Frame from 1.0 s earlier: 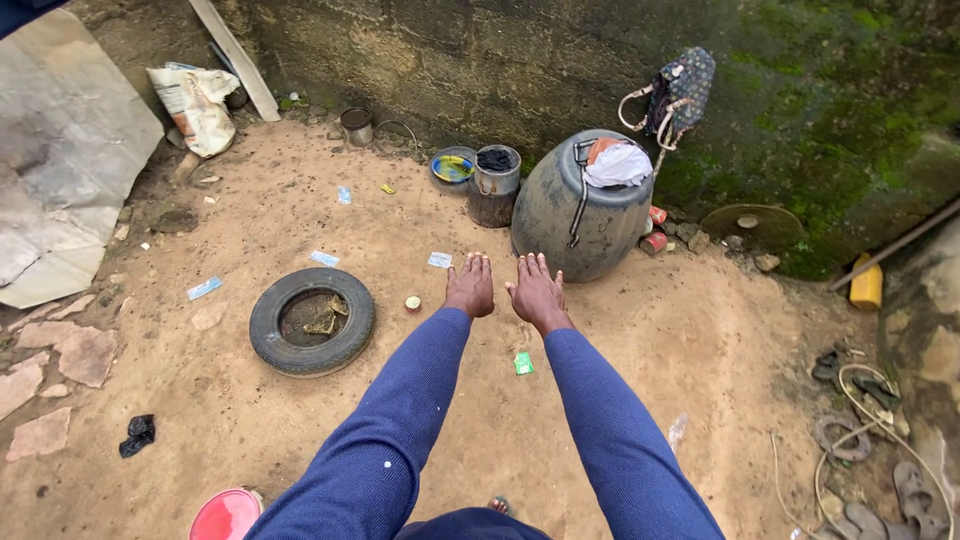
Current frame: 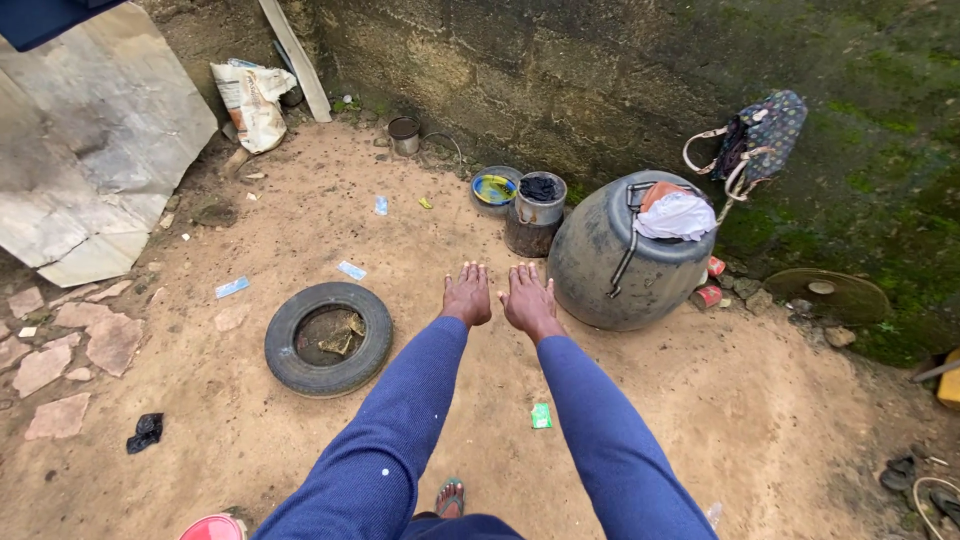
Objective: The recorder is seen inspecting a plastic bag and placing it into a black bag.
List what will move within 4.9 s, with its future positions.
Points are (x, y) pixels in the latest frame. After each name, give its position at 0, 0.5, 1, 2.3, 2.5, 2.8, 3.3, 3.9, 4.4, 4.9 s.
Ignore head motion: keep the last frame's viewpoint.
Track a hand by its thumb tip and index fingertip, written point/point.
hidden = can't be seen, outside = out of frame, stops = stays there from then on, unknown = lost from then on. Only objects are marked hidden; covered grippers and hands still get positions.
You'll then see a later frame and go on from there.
left hand: (484, 298)/(480, 263) (456, 257)/(449, 226) (439, 232)/(431, 204) (430, 169)/(415, 148) (422, 158)/(409, 136) (413, 149)/(402, 127) (398, 143)/(386, 123) (395, 134)/(381, 117) (391, 146)/(378, 133) (377, 141)/(364, 129)
right hand: (501, 293)/(515, 266) (469, 249)/(483, 227) (457, 220)/(466, 199) (441, 159)/(444, 142) (434, 146)/(439, 129) (425, 136)/(429, 120) (411, 128)/(414, 113) (409, 119)/(409, 106) (405, 128)/(405, 117) (386, 125)/(386, 114)

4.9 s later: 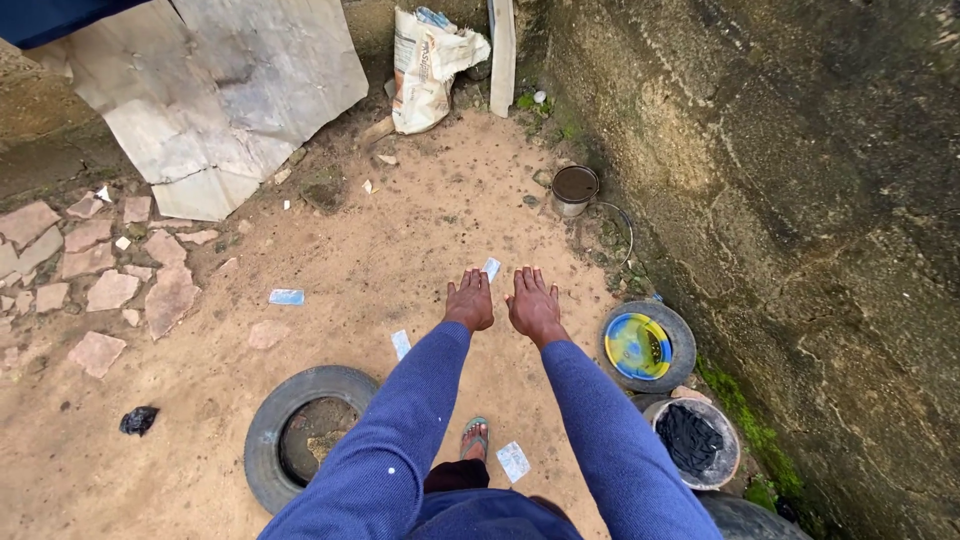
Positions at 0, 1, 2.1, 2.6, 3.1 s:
left hand: (483, 305)/(480, 269) (504, 271)/(494, 244) (504, 262)/(491, 242) (502, 270)/(492, 254) (509, 272)/(494, 266)
right hand: (506, 295)/(519, 269) (516, 257)/(523, 237) (509, 249)/(514, 235) (507, 256)/(510, 243) (510, 271)/(510, 259)

